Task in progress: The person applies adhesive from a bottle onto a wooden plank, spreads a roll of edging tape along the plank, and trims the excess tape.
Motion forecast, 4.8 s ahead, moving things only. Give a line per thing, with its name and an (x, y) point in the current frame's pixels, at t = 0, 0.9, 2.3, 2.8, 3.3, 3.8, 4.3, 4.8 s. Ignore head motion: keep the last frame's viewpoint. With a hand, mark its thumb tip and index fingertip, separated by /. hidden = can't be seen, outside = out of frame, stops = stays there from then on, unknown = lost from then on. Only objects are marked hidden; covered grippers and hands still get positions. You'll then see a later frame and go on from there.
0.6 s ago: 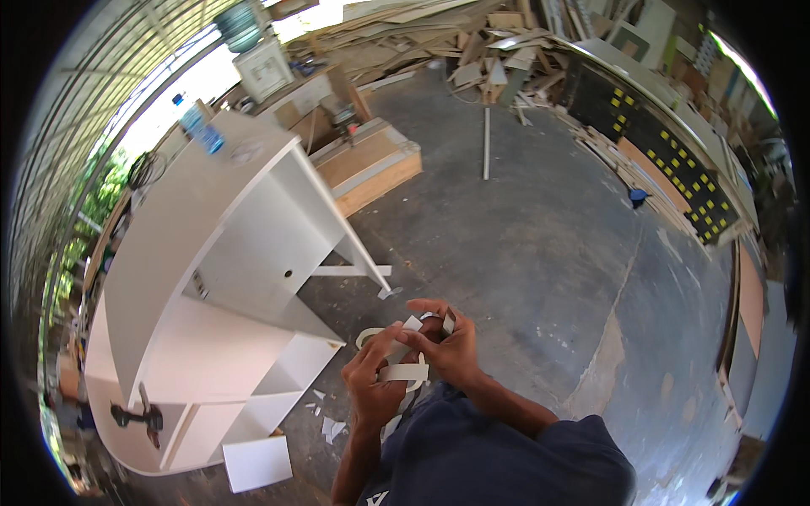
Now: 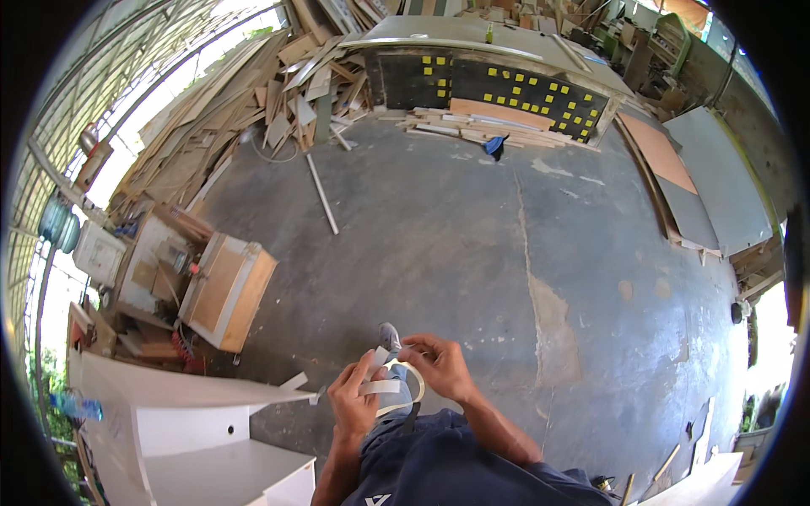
white edging tape strip: (383, 383) (444, 108) (466, 61) (465, 66) stops
small metal cutter blade: (463, 357) (533, 248) (488, 58) (473, 54) hidden hidden hidden hidden
left hand: (382, 371)/(370, 352) (446, 105)/(442, 94) (464, 62)/(460, 57) (462, 67)/(459, 63) stops
right hand: (405, 350)/(405, 343) (537, 237)/(529, 241) (487, 58)/(487, 58) (473, 54)/(471, 53) (465, 60)/(462, 58) (466, 62)/(462, 61) stops

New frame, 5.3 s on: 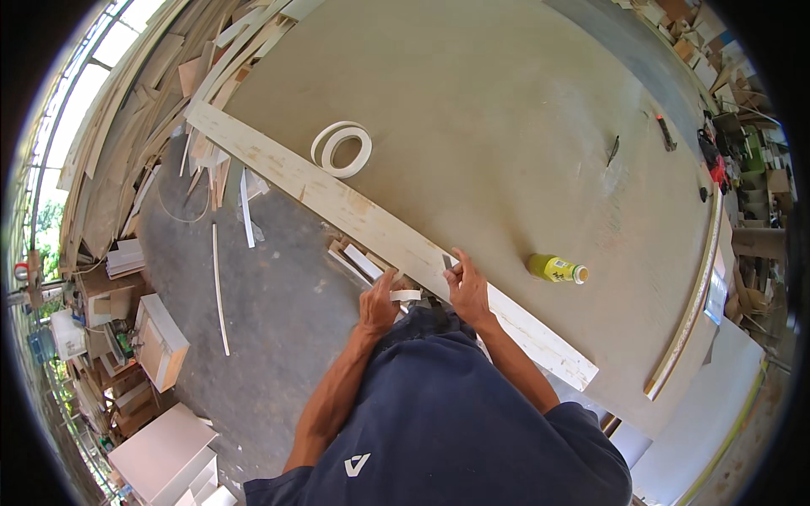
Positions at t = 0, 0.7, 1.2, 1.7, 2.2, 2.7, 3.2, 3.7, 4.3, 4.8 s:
white edging tape strip: (405, 295) (382, 325) (375, 334) (359, 335) (306, 378) (282, 439) (283, 479) (256, 504) outside outside
small metal cutter blade: (448, 264) (416, 304) (404, 310) (366, 312) (308, 359) (271, 388) (247, 408) (220, 453) (222, 500) (211, 499)
left hand: (402, 287)/(396, 273) (378, 310)/(373, 290) (364, 337)/(356, 305) (361, 341)/(343, 315) (311, 370)/(306, 364) (279, 442)/(273, 437) (275, 484)/(272, 479) outside outside outside
right hand: (445, 273)/(447, 259) (392, 289)/(391, 293) (379, 300)/(373, 301) (354, 313)/(358, 309) (311, 370)/(305, 366) (271, 424)/(264, 423) (243, 406)/(242, 404) (222, 459)/(214, 452) (220, 503)/(213, 496) (209, 501)/(205, 496)

